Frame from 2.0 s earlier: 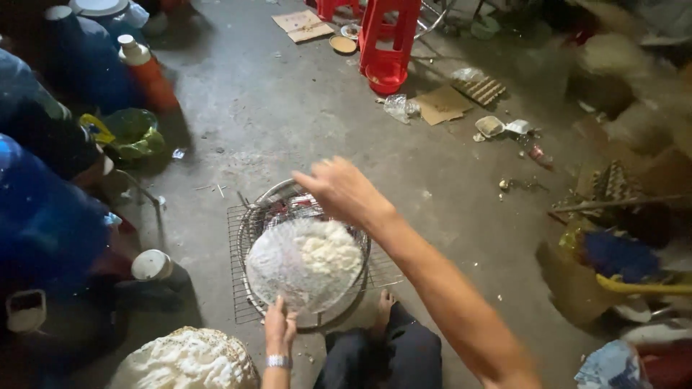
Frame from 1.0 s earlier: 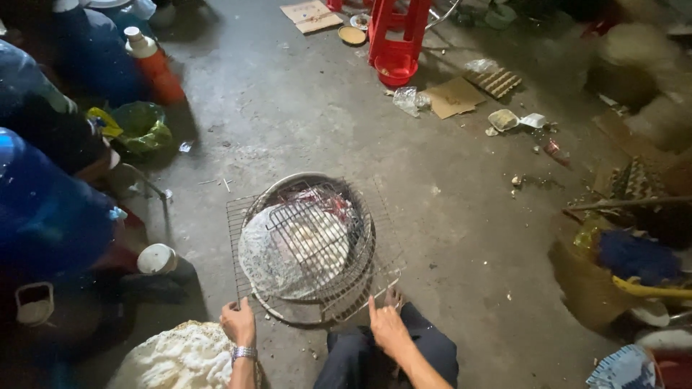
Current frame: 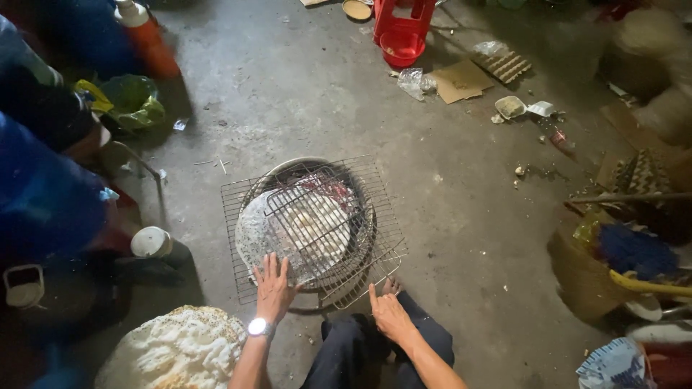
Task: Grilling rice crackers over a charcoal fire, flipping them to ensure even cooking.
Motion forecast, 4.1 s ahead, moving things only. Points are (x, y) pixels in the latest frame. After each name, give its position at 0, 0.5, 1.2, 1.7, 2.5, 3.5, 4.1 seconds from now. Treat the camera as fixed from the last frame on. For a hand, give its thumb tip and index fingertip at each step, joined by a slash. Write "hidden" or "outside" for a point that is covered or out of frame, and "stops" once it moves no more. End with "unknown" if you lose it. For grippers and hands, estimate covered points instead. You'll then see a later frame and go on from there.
round white rice cracker: (293, 236) (290, 233) (308, 240) (306, 242) (308, 248) stops
small wire grill rack with handle: (328, 234) (324, 235) (336, 169) (328, 241) stops
left hand: (302, 287)/(286, 256) (290, 280)/(292, 259) (269, 277)/(275, 279) (302, 290)/(303, 285) (299, 307)/(288, 285) (306, 304)/(301, 279) (308, 303)/(301, 278)
right hand: (380, 311)/(371, 284) (381, 306)/(373, 282) (346, 162)/(334, 138) (361, 316)/(357, 288) (363, 321)/(358, 294) stops

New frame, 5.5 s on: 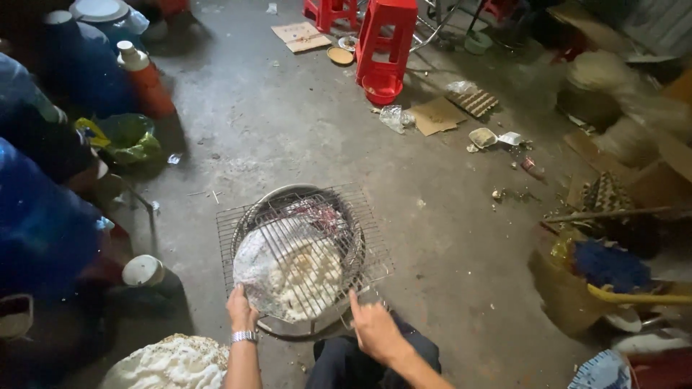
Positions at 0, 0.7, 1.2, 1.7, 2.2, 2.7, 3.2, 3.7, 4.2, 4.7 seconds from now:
round white rice cracker: (288, 269) (291, 273) (291, 273) (291, 273) (291, 274) (291, 274) (290, 274) (303, 259) (297, 271) (303, 274)
small wire grill rack with handle: (318, 249) (319, 266) (321, 266) (321, 267) (320, 269) (320, 270) (320, 260) (328, 193) (324, 250) (327, 269)
left hand: (240, 286)/(244, 282) (257, 327)/(255, 316) (286, 349)/(278, 327) (299, 347)/(282, 323) (309, 340)/(288, 309) (303, 337)/(288, 303) (298, 322)/(297, 296) (279, 264)/(276, 253) (256, 303)/(260, 302) (267, 330)/(264, 326)
right hand: (355, 321)/(353, 290) (358, 340)/(354, 314) (361, 341)/(356, 314) (361, 342)/(355, 316) (361, 343)/(355, 316) (361, 345)/(356, 318) (365, 337)/(357, 310) (354, 182)/(343, 154) (359, 314)/(353, 283) (361, 341)/(356, 315)

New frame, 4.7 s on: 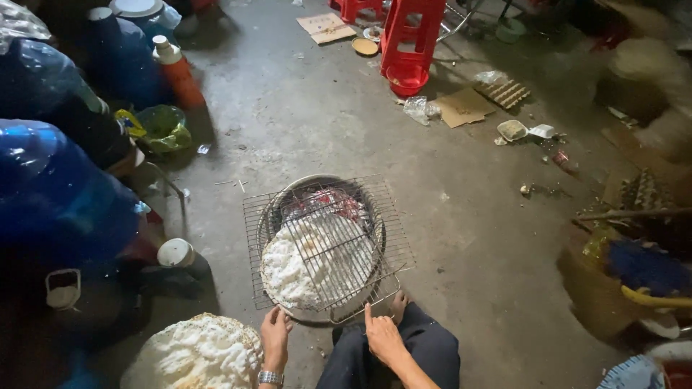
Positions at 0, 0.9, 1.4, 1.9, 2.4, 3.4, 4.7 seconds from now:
round white rice cracker: (318, 260) (317, 264) (317, 265) (315, 264) (315, 264) (323, 255) (292, 258)
small wire grill rack with handle: (342, 257) (342, 260) (340, 261) (339, 260) (339, 260) (349, 173) (338, 256)
left hand: (282, 312)/(279, 308) (294, 323)/(287, 288) (299, 321)/(290, 285) (298, 318)/(290, 283) (298, 315)/(292, 281) (275, 253)/(280, 276) (271, 312)/(255, 303)
right hand: (372, 329)/(368, 303) (371, 333)/(369, 307) (373, 334)/(369, 308) (371, 334)/(368, 308) (371, 335)/(367, 308) (373, 162)/(364, 139) (379, 329)/(374, 303)

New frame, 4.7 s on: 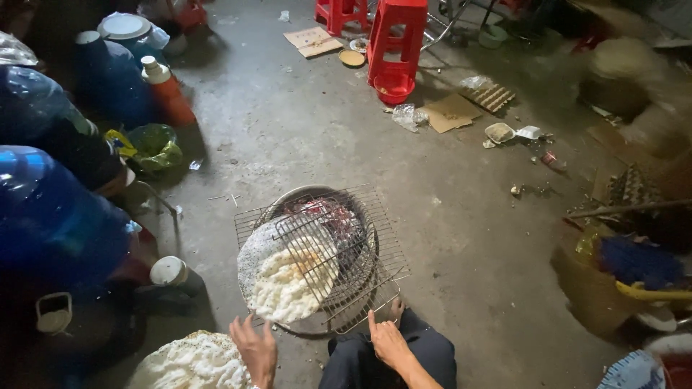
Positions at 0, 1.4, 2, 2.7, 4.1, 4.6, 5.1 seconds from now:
round white rice cracker: (288, 269) (288, 270) (288, 271) (306, 267) (307, 281) stops
small wire grill rack with handle: (334, 265) (333, 267) (332, 266) (330, 192) (338, 269) stops
left hand: (269, 325)/(252, 316) (309, 323)/(296, 288) (301, 322)/(297, 290) (251, 273)/(259, 266) (290, 355)/(270, 328) (291, 352)/(285, 316) (289, 350)/(290, 313)
right hand: (378, 337)/(371, 311) (379, 339)/(371, 313) (379, 339)/(371, 313) (347, 180)/(343, 156) (374, 340)/(368, 314) stops

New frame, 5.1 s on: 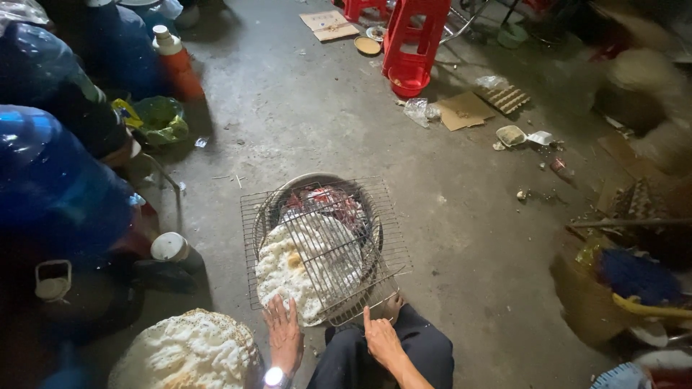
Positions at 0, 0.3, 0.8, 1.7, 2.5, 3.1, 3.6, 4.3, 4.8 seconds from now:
round white rice cracker: (308, 269) (309, 268) (308, 269) (306, 270) (319, 255) (288, 261) stops
small wire grill rack with handle: (341, 258) (340, 258) (339, 259) (338, 263) (355, 181) (341, 250) (338, 255) stops
left hand: (286, 333)/(290, 297) (286, 335)/(290, 296) (283, 334)/(290, 295) (288, 319)/(291, 294) (283, 269)/(276, 257) (243, 287)/(246, 288) (254, 315)/(236, 311) (300, 320)/(289, 292) (290, 320)/(290, 288)
right hand: (370, 331)/(367, 306) (369, 331)/(367, 306) (371, 332)/(366, 306) (368, 327)/(364, 307) (377, 173)/(376, 146) (373, 325)/(372, 299) (375, 331)/(371, 306) stops

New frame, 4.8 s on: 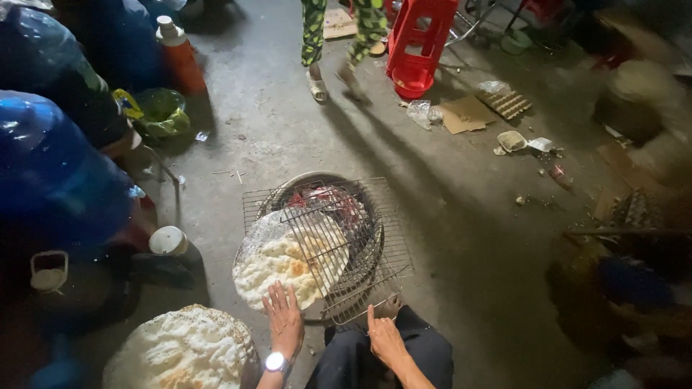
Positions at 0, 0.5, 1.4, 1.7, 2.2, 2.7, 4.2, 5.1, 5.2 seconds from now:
round white rice cracker: (291, 259) (291, 260) (307, 242) (306, 256) (317, 263) stops
small wire grill rack with handle: (339, 254) (339, 255) (364, 173) (346, 204) (343, 253) stops
left hand: (288, 316)/(289, 284) (286, 316)/(291, 283) (280, 260)/(281, 258) (284, 290)/(287, 285) (294, 306)/(305, 303) (294, 324)/(278, 308) (299, 318)/(302, 285) (301, 312)/(303, 281) (301, 308)/(306, 280)
right hand: (374, 330)/(371, 304) (374, 331)/(371, 305) (391, 163)/(389, 136) (367, 227)/(363, 204) (372, 328)/(370, 303) stops

